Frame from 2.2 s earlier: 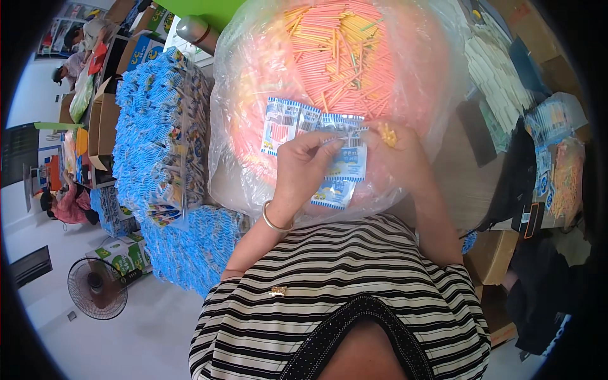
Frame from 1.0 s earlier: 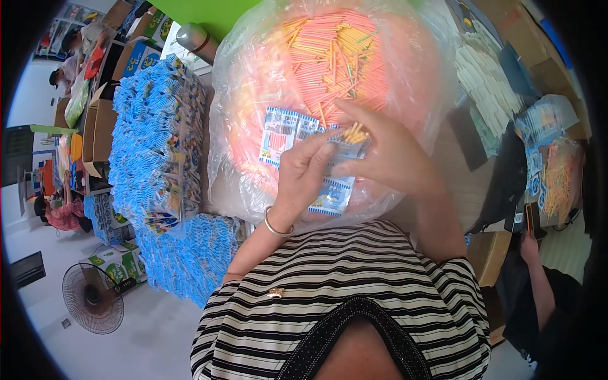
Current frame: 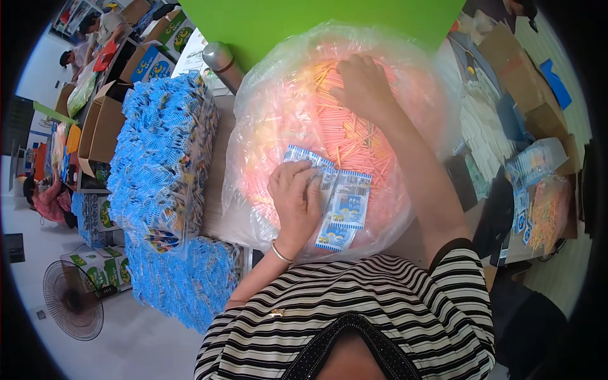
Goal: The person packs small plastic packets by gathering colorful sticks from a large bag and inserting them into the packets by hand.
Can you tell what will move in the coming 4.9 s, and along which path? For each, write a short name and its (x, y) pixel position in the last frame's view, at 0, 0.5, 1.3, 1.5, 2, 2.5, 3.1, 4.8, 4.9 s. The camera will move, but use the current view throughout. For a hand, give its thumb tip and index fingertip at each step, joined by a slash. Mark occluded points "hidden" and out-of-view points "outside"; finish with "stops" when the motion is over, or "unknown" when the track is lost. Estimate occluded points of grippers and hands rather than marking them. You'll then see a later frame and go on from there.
blue and clear plastic packet: (312, 180) (323, 188) stops
bunch of colorful sticks: hidden (348, 75) (366, 120) (365, 147) (408, 141) (374, 171) stops
left hand: (317, 182)/(317, 172) (319, 180)/(318, 168) (334, 180)/(323, 151) (329, 159)/(343, 140) (340, 201)/(328, 184) (330, 200)/(320, 195) (330, 183)/(325, 184) (349, 192)/(345, 186) (351, 191)/(347, 185)
right hand: (336, 85)/(342, 72) (339, 74)/(346, 69) (371, 107)/(359, 121) (348, 135)/(335, 136) (385, 127)/(371, 122) (359, 180)/(363, 167) (368, 173)/(367, 166) (378, 141)/(340, 156) (378, 144)/(342, 155)

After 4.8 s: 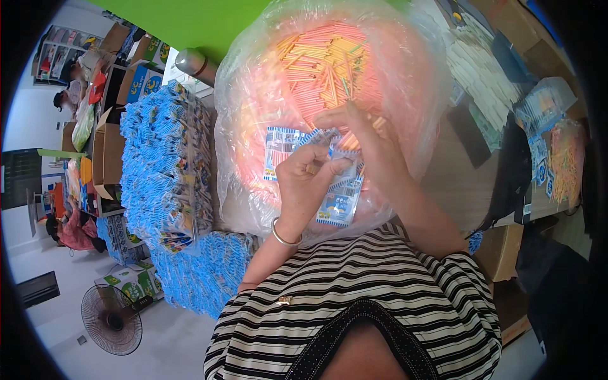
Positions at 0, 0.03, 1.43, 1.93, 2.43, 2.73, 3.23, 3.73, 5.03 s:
blue and clear plastic packet: (342, 163) (343, 162) (280, 179) (295, 149) hidden hidden hidden (278, 183) (278, 183)
blue and clear plastic packet: hidden hidden (330, 153) (347, 154) (282, 159) (246, 162) (291, 152) (286, 169) (305, 157)
bunch of colorful sticks: (359, 135) (360, 135) (285, 185) hidden hidden hidden hidden hidden hidden
left hand: (341, 162)/(335, 157) (342, 162)/(337, 156) (269, 169)/(272, 159) (295, 151)/(281, 129) (285, 177)/(278, 163) (257, 172)/(260, 161) (275, 161)/(275, 182) (274, 172)/(282, 166) (293, 160)/(304, 149)
right hand: (350, 103)/(319, 127) (350, 106)/(320, 125) (331, 130)/(322, 116) (360, 130)/(363, 125) (249, 174)/(244, 160) (263, 156)/(256, 139) (154, 292)/(150, 268) (299, 71)/(305, 56) (320, 94)/(308, 96)

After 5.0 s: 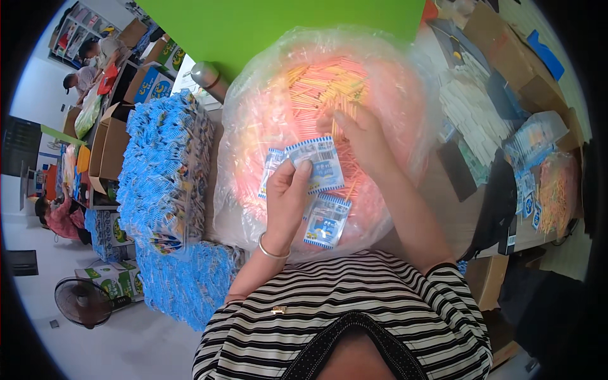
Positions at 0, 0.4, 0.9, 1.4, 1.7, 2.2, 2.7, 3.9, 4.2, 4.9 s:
blue and clear plastic packet: (316, 165) (332, 167) (320, 171) (333, 186) (336, 185) (334, 187) (325, 176) (289, 176) (295, 173) (295, 173)
bunch of colorful sticks: (344, 119) (355, 121) (373, 135) (371, 165) (387, 153) (355, 160) (328, 168) hidden hidden hidden
bunch of colorful sticks: hidden hidden hidden hidden hidden hidden hidden hidden (341, 77) (350, 144)
left hand: (306, 166)/(316, 158) (319, 164)/(330, 156) (312, 165)/(319, 159) (328, 179)/(330, 178) (332, 184)/(329, 184) (332, 181)/(331, 175) (315, 170)/(324, 160) (299, 177)/(288, 164) (296, 178)/(281, 160) (315, 148)/(308, 148)
right hand: (336, 111)/(325, 113) (347, 116)/(337, 120) (351, 128)/(340, 127) (351, 163)/(347, 165) (383, 121)/(349, 134) (345, 134)/(323, 147) (347, 171)/(342, 148) (313, 86)/(315, 77) (326, 69)/(323, 73) (351, 127)/(335, 131)

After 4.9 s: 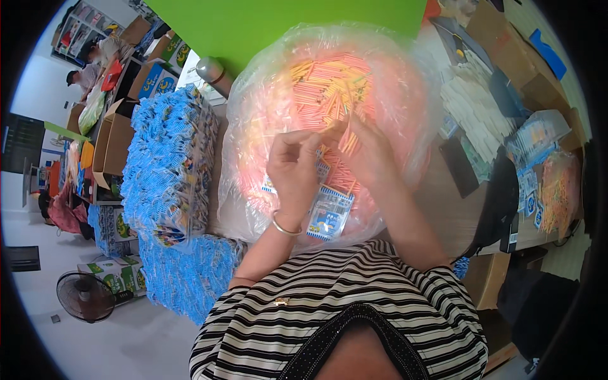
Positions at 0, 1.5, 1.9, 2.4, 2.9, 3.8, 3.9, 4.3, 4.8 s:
blue and clear plastic packet: (329, 214) (330, 215) (332, 204) (332, 188) (331, 195) (332, 192) (329, 188) (319, 180) (288, 175)
bunch of colorful sticks: (351, 135) (344, 188) (349, 181) (365, 168) (365, 178) (344, 165) (342, 166) (325, 170) hidden
left hand: (317, 138)/(311, 138) (321, 198)/(308, 194) (322, 188)/(312, 185) (319, 185)/(313, 189) (324, 184)/(320, 167) (329, 183)/(328, 175) (327, 180)/(328, 170) (311, 175)/(323, 157) (282, 171)/(280, 163)
right hand: (353, 118)/(337, 122) (333, 194)/(342, 183) (345, 186)/(349, 183) (349, 167)/(355, 152) (348, 185)/(349, 181) (338, 139)/(315, 150) (325, 152)/(312, 157) (342, 172)/(341, 156) (346, 183)/(343, 171)

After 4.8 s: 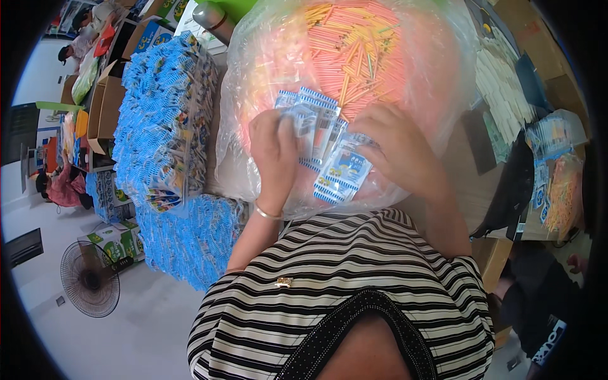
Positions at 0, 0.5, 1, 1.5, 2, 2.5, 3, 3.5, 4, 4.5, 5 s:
blue and clear plastic packet: (297, 130) (313, 124) (306, 121) stops
blue and clear plastic packet: (351, 160) (358, 152) (356, 149) (355, 139) (353, 139) (354, 139) (352, 139) (358, 143) stops
bunch of colorful sticks: hidden hidden hidden hidden hidden hidden (387, 32) (362, 69) (384, 93) (360, 117) (407, 111)
left hand: (291, 124)/(290, 116) (310, 125)/(293, 100) (341, 145)/(326, 119) (337, 137)/(335, 132) (337, 134)/(334, 130) (337, 134)/(337, 131) (339, 135)/(336, 121) (350, 100)/(334, 61) (368, 119)/(366, 100) (362, 112)/(338, 84) (351, 144)/(340, 137)
right hand: (366, 143)/(364, 130) (375, 137)/(380, 130) (369, 131)/(370, 123) (362, 48)/(379, 45) (344, 50)/(377, 46) (356, 52)/(372, 47) (377, 32)/(371, 38) (353, 63)/(348, 82) (366, 78)/(351, 106) (338, 103)/(341, 100) (385, 106)/(385, 101)

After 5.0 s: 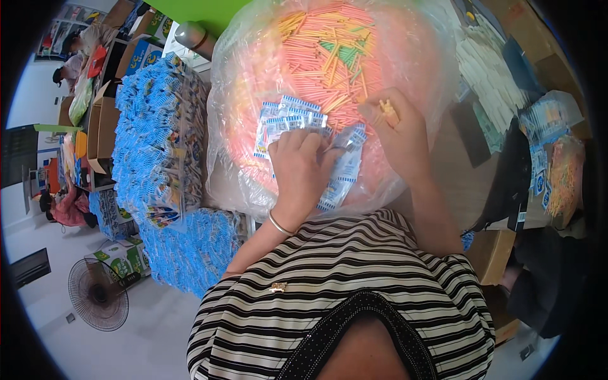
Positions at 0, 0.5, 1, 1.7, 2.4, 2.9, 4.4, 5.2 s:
blue and clear plastic packet: (344, 152) (335, 150) (335, 157) (317, 140) (282, 142) stops
bunch of colorful sticks: (389, 112) (371, 135) (375, 115) (332, 125) hidden hidden hidden hidden
bunch of colorful sticks: hidden hidden hidden hidden hidden (341, 55) (332, 77) (348, 77)
left hand: (336, 151)/(325, 145) (325, 149)/(325, 137) (337, 153)/(329, 153) (325, 139)/(332, 114) (297, 141)/(288, 128) (305, 137)/(285, 115) (310, 72)/(304, 80) (304, 74)/(341, 66)
right hand: (365, 110)/(366, 105) (354, 138)/(355, 132) (362, 85)/(331, 99) (339, 126)/(331, 108) (342, 81)/(351, 66) (339, 71)/(347, 60) (327, 77)/(326, 76) (323, 67)/(324, 74)

